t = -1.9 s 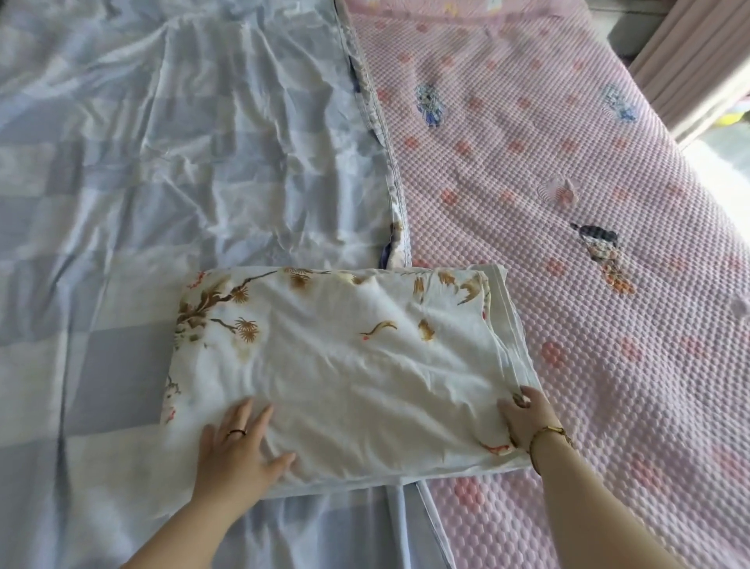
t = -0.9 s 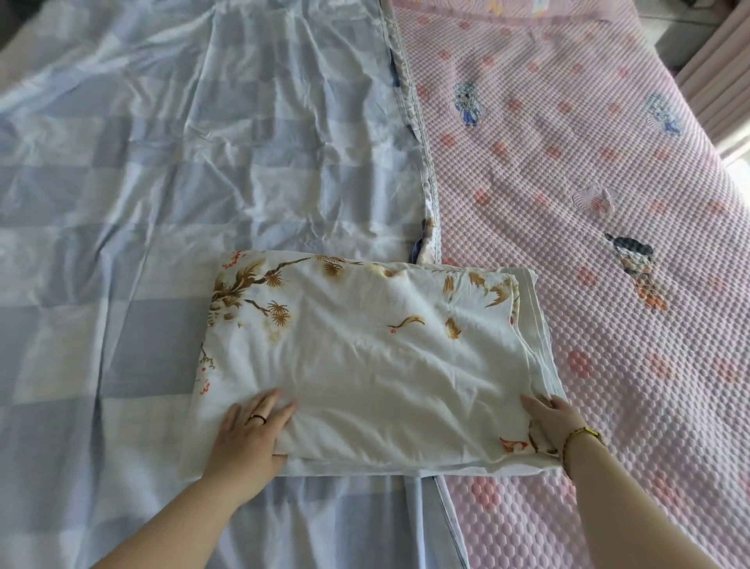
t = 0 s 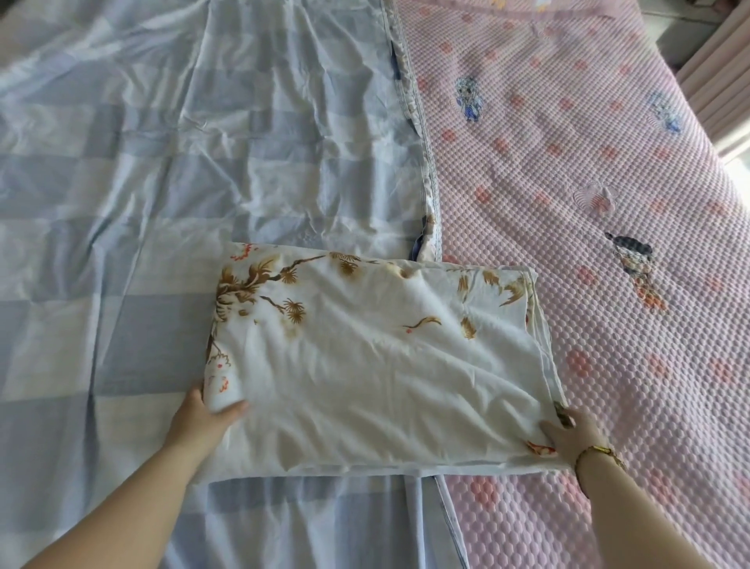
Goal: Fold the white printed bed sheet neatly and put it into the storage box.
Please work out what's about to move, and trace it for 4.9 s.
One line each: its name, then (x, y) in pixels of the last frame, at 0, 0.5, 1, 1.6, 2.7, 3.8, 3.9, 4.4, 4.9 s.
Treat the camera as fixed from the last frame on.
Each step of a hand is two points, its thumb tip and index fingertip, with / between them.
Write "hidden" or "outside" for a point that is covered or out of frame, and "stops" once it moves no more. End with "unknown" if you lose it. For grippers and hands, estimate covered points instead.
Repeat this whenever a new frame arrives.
white floral printed bed sheet: (381, 366) (306, 397) (273, 443) (410, 396) (400, 381) hidden hidden hidden hidden
left hand: (248, 407)/(220, 400) (163, 411)/(156, 394) (173, 503)/(221, 414) (417, 412)/(368, 351) (397, 356)/(357, 312) unknown
right hand: (542, 424)/(557, 412) (272, 393)/(286, 354) (181, 410)/(227, 376) (493, 407)/(491, 383) (454, 353)/(470, 332) outside unknown

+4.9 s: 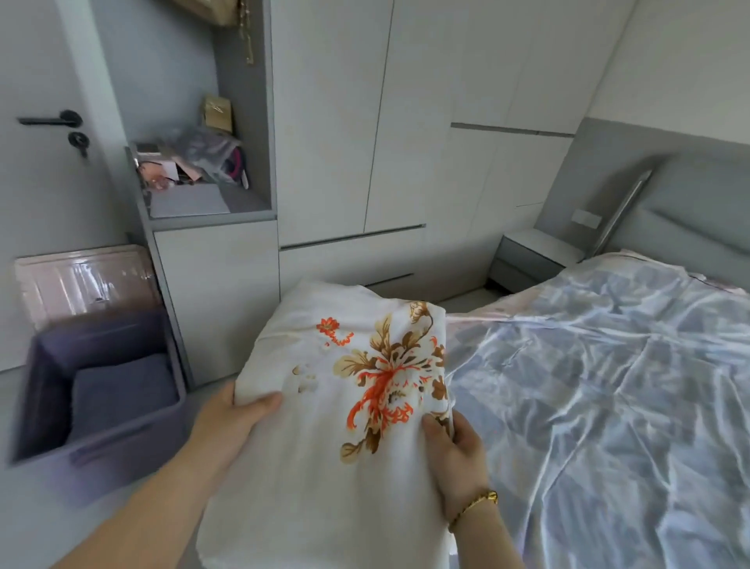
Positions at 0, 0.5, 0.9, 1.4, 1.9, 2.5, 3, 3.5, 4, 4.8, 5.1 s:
white floral printed bed sheet: (337, 428) (202, 323) (121, 283) (56, 311) (99, 378) (113, 392) (116, 385) (112, 393) (118, 394) (119, 380) (119, 380)
left hand: (284, 392)/(278, 376) (159, 307)/(152, 300) (75, 274)/(62, 279) (15, 308)/(19, 317) (71, 369)/(71, 371) (90, 403)/(64, 407) (89, 393)/(81, 400) (111, 374)/(111, 359) (119, 382)/(115, 366) (62, 372)/(57, 378) (67, 364)/(68, 363)
right hand: (424, 419)/(415, 418) (260, 302)/(254, 300) (164, 264)/(163, 255) (91, 298)/(86, 292) (127, 360)/(127, 360) (135, 393)/(163, 387) (155, 371)/(160, 365) (110, 386)/(136, 374) (119, 387)/(139, 379) (136, 362)/(141, 360) (168, 351)/(173, 336)

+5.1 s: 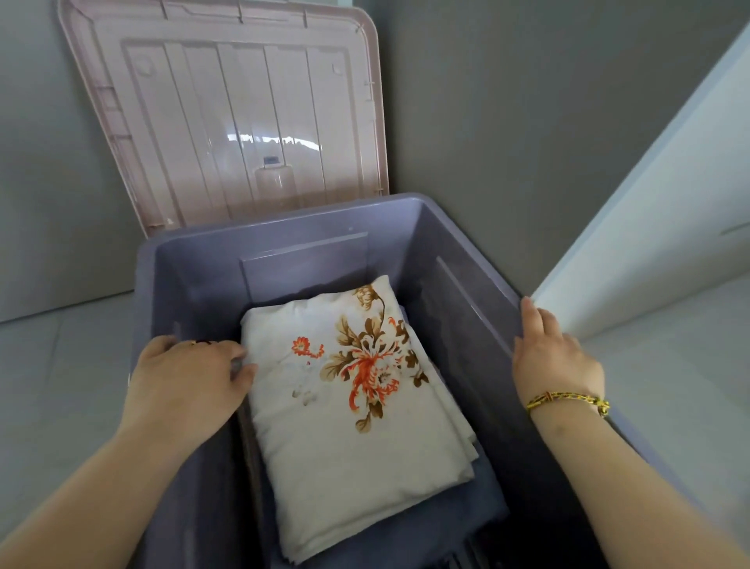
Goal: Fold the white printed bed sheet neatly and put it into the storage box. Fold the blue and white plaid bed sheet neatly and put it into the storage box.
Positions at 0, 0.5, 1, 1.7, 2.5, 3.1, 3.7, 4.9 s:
left hand: (256, 346)/(251, 336) (152, 324)/(212, 314) unknown
right hand: (522, 332)/(532, 286) outside/(709, 299) unknown

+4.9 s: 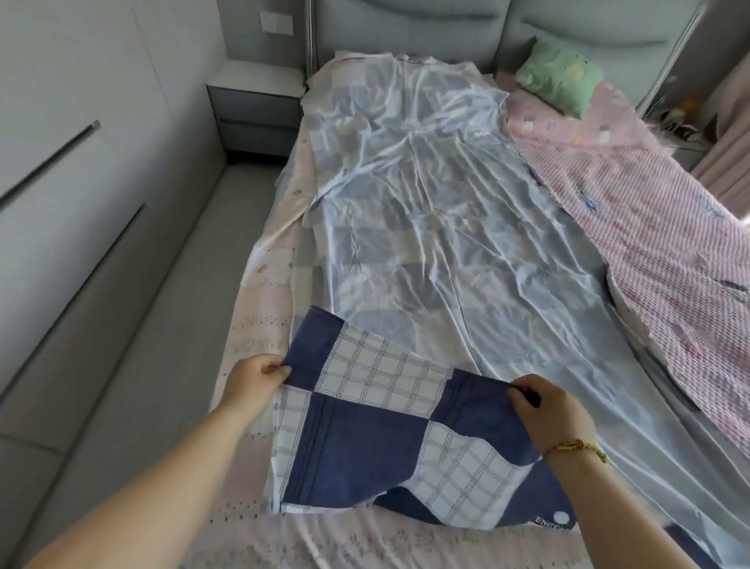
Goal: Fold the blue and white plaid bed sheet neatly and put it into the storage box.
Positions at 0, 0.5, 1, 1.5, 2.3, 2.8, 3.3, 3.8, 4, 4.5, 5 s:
blue and white plaid bed sheet: (451, 287) (448, 273) (411, 268) (392, 278) (383, 284) (379, 292) (385, 293) (392, 289) (400, 278) (442, 291) (442, 291)
left hand: (286, 367)/(294, 369) (302, 431)/(271, 425) (262, 439)/(265, 434) (242, 464)/(242, 461) (250, 452)/(258, 450) (226, 424)/(229, 427) (249, 350)/(248, 355) (254, 413)/(245, 403) (231, 427)/(227, 424) (362, 382)/(359, 359) (583, 381)/(536, 362)
right hand: (509, 383)/(501, 383) (444, 324)/(440, 327) (395, 349)/(390, 340) (367, 338)/(368, 330) (336, 321)/(328, 323) (314, 333)/(319, 306) (313, 321)/(310, 322) (287, 319)/(291, 305) (345, 342)/(346, 321) (475, 367)/(470, 348) (637, 390)/(642, 371)

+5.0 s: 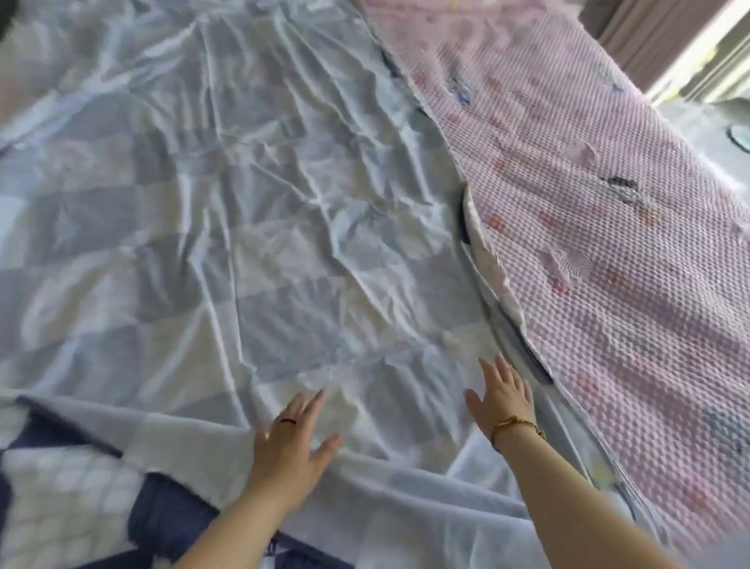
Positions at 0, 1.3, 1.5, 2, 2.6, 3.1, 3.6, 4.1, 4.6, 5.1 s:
blue and white plaid bed sheet: (252, 258) (367, 229) (370, 221) (398, 275) (428, 231) (439, 254) (438, 265) (406, 310) (385, 337) (377, 323)
left hand: (347, 421)/(317, 376) (516, 270)/(534, 272) (513, 261)/(520, 264) (519, 256)/(530, 252) (546, 293)/(543, 290) (543, 291)/(538, 289) (522, 295)/(520, 269) (541, 475)/(514, 468) (490, 536)/(426, 560) (483, 536)/(485, 544)
right hand: (467, 379)/(480, 345) (589, 299)/(599, 287) (590, 299)/(599, 287) (590, 300)/(601, 283) (590, 299)/(603, 282) (590, 301)/(601, 284) (590, 297)/(599, 279) (606, 382)/(580, 353) outside/(615, 554) (591, 428)/(604, 444)

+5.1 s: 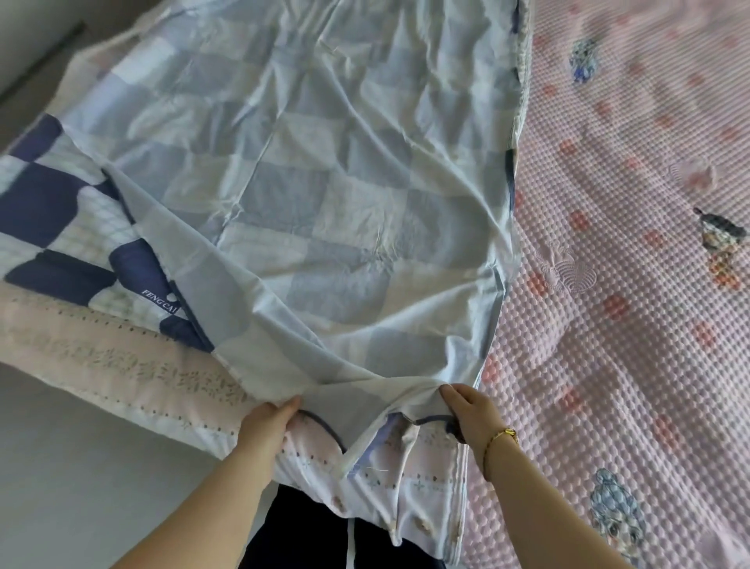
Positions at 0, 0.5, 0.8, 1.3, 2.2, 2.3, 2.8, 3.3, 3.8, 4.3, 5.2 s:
blue and white plaid bed sheet: (305, 199) (317, 150) (321, 108) (329, 111) (345, 135) (341, 140) (338, 136) (362, 145) (359, 183) (328, 176) (193, 155)
left hand: (293, 399)/(296, 411) (336, 251)/(334, 281) (399, 145)/(398, 170) (400, 267)/(399, 252) (378, 380)/(389, 325) (356, 397)/(386, 334) (330, 386)/(363, 350) (391, 439)/(410, 427) (375, 449)/(384, 432) (137, 385)/(133, 367) outside
right hand: (438, 387)/(430, 399) (482, 350)/(448, 378) (419, 393)/(432, 366) (508, 318)/(510, 337) (532, 257)/(527, 264) (511, 300)/(505, 306) (483, 353)/(471, 361) (574, 413)/(584, 443) (596, 475)/(618, 467) (278, 480)/(306, 397) (113, 343)/(122, 327)

